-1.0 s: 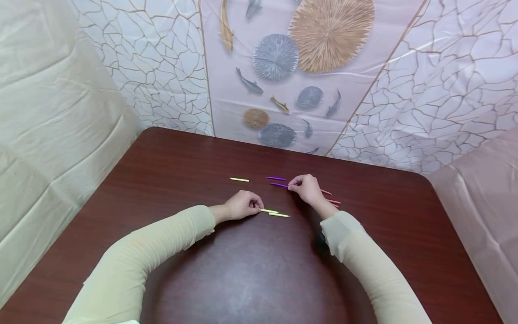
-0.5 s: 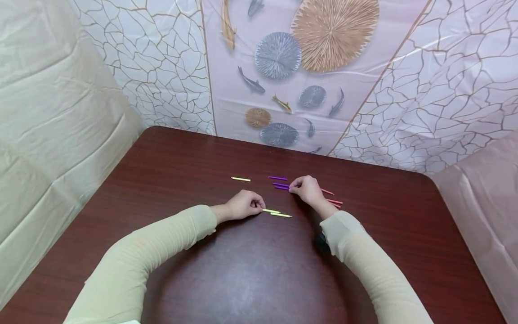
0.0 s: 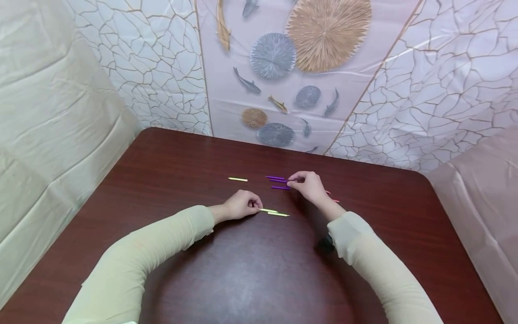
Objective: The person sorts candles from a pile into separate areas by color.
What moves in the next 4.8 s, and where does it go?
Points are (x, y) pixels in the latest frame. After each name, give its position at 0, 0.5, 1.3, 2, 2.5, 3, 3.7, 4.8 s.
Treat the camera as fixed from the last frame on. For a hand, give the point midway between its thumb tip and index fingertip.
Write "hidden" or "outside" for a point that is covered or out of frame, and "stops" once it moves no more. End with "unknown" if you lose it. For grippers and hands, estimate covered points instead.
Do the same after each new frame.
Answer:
yellow candle: (269, 211) (269, 210) (262, 201) (236, 187) stops
yellow candle: (278, 214) (277, 213) (277, 214) (278, 214) (277, 214) (277, 215) (254, 195) (237, 192)
left hand: (266, 209) (266, 209) (259, 199) (234, 185) (234, 185) (234, 183) (223, 183) (220, 187)
right hand: (293, 182) (288, 209) (289, 215) (289, 215) (289, 215) (287, 215) (266, 196) (249, 191)

